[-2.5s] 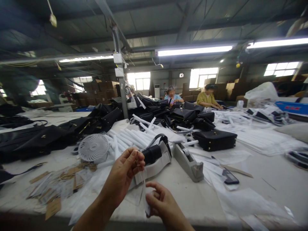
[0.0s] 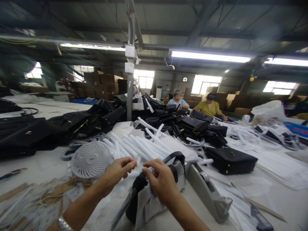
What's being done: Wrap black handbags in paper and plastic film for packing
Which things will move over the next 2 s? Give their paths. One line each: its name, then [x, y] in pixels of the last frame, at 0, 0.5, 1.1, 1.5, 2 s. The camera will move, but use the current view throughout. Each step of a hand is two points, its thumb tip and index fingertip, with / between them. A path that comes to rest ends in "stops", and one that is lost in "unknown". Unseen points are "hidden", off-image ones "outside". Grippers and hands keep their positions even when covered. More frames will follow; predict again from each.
paper hang tags on string: [148, 176] [150, 185] [138, 173] [138, 170] [131, 181]
left hand: [138, 162]/[136, 169] [134, 167]/[137, 177] [136, 174]/[138, 164] [138, 171]/[139, 163] [125, 177]/[124, 167]
right hand: [145, 171]/[142, 168] [143, 165]/[140, 168] [143, 177]/[139, 173] [140, 173]/[138, 176] [142, 176]/[138, 174]

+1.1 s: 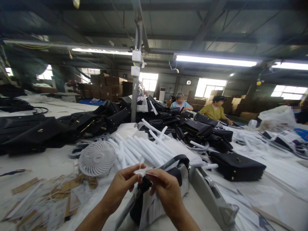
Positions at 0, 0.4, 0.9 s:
paper hang tags on string: [143, 173] [144, 171] [137, 181]
left hand: [142, 174]/[144, 165] [144, 171]/[145, 164] [132, 177]/[130, 166]

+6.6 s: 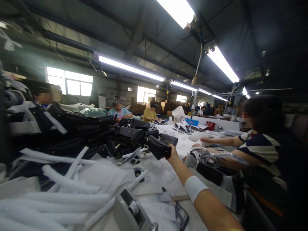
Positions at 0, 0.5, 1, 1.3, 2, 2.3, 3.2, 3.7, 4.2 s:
black handbag with gold clasp: [160, 146] [130, 179] hidden hidden hidden outside outside outside hidden
right hand: [166, 143]/[164, 144] [153, 195]/[141, 186] unknown

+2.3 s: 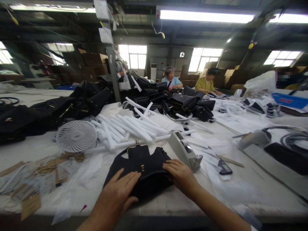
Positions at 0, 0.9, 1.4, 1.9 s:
black handbag with gold clasp: [140, 172] [137, 166] [135, 165] [139, 178]
left hand: [128, 195]/[138, 174] [125, 186]/[141, 174] [129, 177]/[141, 169] [128, 206]/[146, 190]
right hand: [168, 174]/[162, 168] [155, 177]/[146, 171] [158, 172]/[149, 165] [144, 192]/[142, 173]

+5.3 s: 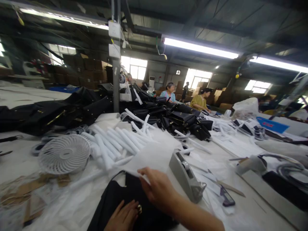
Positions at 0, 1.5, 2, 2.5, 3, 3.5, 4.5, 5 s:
black handbag with gold clasp: [132, 205] [133, 211] [133, 208] [138, 210] [138, 210] [141, 208] [140, 206] [139, 205]
white wrapping sheet: [152, 157] [152, 168] [147, 166] [189, 173] stops
left hand: [135, 217]/[139, 209] [136, 222]/[139, 207] [133, 228]/[142, 211] [140, 220]/[140, 220] [140, 222]/[141, 219] [140, 222]/[143, 215] [139, 222]/[144, 213] [141, 224]/[145, 216]
right hand: [142, 181]/[139, 175] [149, 187]/[150, 186] [152, 178]/[149, 169] [181, 221]/[181, 217] outside [181, 216]/[180, 216] [181, 230]/[175, 228] outside

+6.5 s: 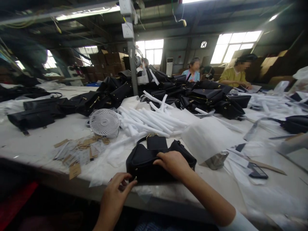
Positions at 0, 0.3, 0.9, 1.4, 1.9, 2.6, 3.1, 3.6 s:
black handbag with gold clasp: [159, 160] [159, 160] [159, 161] [160, 162] [157, 158] [155, 158] [154, 158] [152, 159]
white wrapping sheet: [206, 139] [206, 139] [206, 139] [206, 139] [206, 139] [206, 139] [206, 139] [183, 129]
left hand: [135, 180]/[131, 179] [135, 188]/[134, 189] outside/[95, 224] [132, 186]/[134, 169] [142, 168]/[156, 162] [148, 174]/[158, 171] unknown
right hand: [153, 161]/[160, 160] [154, 162]/[161, 160] [155, 163]/[160, 161] [154, 165]/[160, 162] [177, 171]/[166, 156] [177, 181]/[167, 161] [236, 139]/[238, 141] [181, 145]/[178, 127]

